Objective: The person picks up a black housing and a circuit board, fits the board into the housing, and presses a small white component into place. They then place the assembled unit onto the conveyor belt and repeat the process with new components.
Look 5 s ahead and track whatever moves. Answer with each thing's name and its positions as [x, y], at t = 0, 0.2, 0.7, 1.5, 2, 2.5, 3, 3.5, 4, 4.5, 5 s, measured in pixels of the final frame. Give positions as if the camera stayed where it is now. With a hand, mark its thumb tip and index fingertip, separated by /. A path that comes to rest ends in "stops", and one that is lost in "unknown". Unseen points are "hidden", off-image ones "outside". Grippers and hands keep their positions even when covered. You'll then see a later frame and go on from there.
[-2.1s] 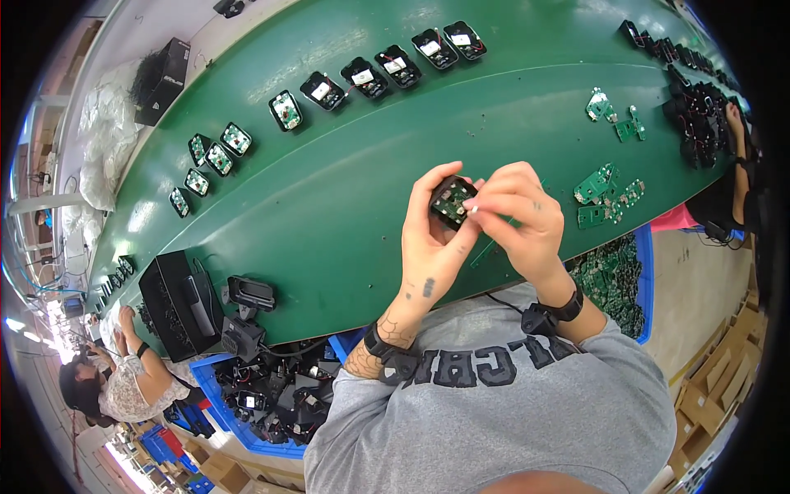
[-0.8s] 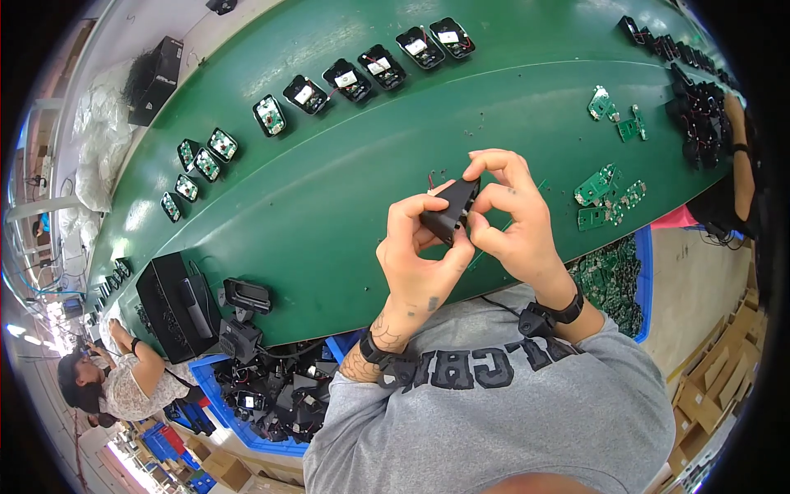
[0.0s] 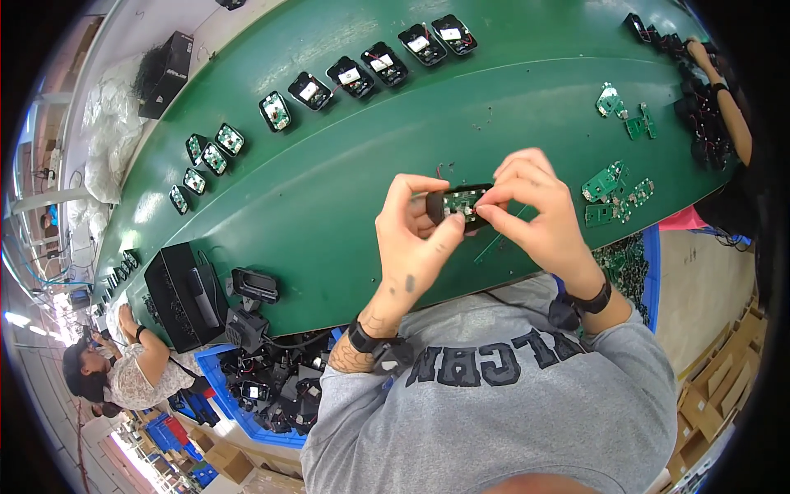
black plastic housing: [459, 207] [460, 197] [460, 170] [537, 22] stops
green circuit board: [464, 207] [470, 193] [460, 166] [537, 20] stops
black plastic housing: [310, 91] [310, 91] [310, 91] [303, 93] [305, 160] [451, 176] [477, 184] [499, 198] [502, 196] [516, 186] [527, 186]
green circuit board: [611, 103] [611, 103] [611, 103] [611, 103] [625, 104] [589, 127] [572, 166] [534, 211] [526, 203] [511, 203] [512, 200]
left hand: [458, 211]/[441, 186] [466, 211]/[442, 182] [439, 152]/[447, 155] [298, 95]/[280, 88] [298, 160]/[292, 140] [442, 192]/[427, 139] [470, 197]/[454, 145] [489, 208]/[480, 154] [492, 206]/[485, 156] [509, 229]/[491, 144] [531, 220]/[492, 135]
right hand: [486, 219]/[486, 208] [484, 202]/[487, 194] [480, 192]/[480, 167] [606, 107]/[617, 98] [628, 114]/[628, 88] [606, 126]/[596, 104] [577, 164]/[574, 127] [531, 181]/[531, 170] [521, 174]/[518, 164] [511, 190]/[512, 173] [507, 183]/[514, 167]

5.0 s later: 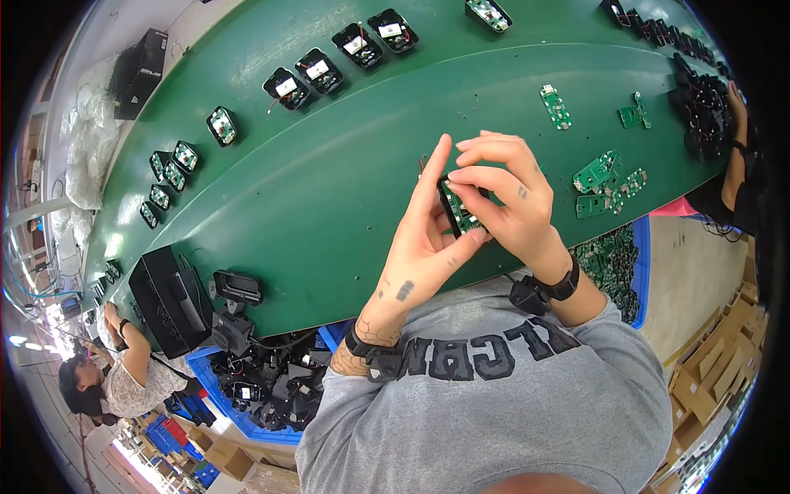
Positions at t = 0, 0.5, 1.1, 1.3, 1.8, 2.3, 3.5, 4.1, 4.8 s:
black plastic housing: [462, 206] [478, 205] [463, 195] [452, 183] [467, 196] [462, 192] [464, 194] [463, 187] [463, 203]
green circuit board: [462, 209] [478, 220] [465, 194] [451, 182] [465, 195] [468, 193] hidden hidden [465, 203]
left hand: [481, 229]/[442, 139] [472, 236]/[470, 157] [479, 218]/[455, 155] [477, 204]/[440, 143] [463, 206]/[455, 175] [466, 206]/[459, 161] [468, 208]/[461, 169] [468, 207]/[460, 165] [439, 201]/[469, 188]
right hand: [457, 190]/[461, 175] [468, 229]/[455, 163] [466, 208]/[463, 150] [478, 226]/[471, 202] [493, 177]/[477, 176] [489, 209]/[492, 208] [481, 205]/[478, 200] [486, 195]/[488, 187] [503, 211]/[489, 207]

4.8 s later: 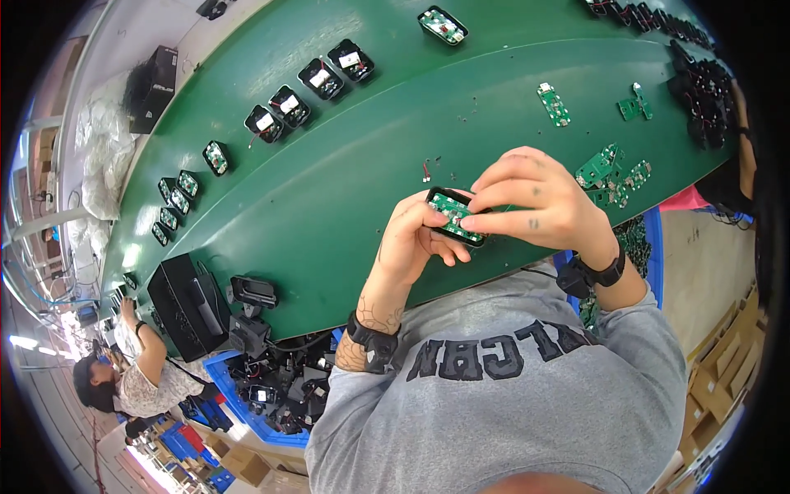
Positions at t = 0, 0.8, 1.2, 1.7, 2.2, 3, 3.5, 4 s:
black plastic housing: [456, 216] [461, 148] [409, 55] [373, 44] stops
green circuit board: [456, 216] [464, 147] [411, 54] [373, 43] stops
black plastic housing: [264, 123] [264, 123] [264, 123] [264, 123] [234, 152] [399, 183] [440, 191] [439, 191]
green circuit board: [553, 105] [553, 105] [553, 105] [540, 151] [533, 157] [517, 180] [486, 208] [485, 190]
left hand: [434, 214]/[465, 200] [447, 157]/[434, 129] [395, 61]/[381, 36] [217, 131]/[207, 128] [255, 139]/[243, 127] [412, 193]/[407, 140] [454, 201]/[442, 146] [458, 199]/[444, 146]
right hand: [495, 222]/[478, 220] [480, 190]/[469, 173] [559, 125]/[570, 108] [557, 147]/[555, 134] [553, 147]/[547, 130] [527, 159]/[521, 143] [494, 176]/[490, 160] [497, 160]/[490, 146]

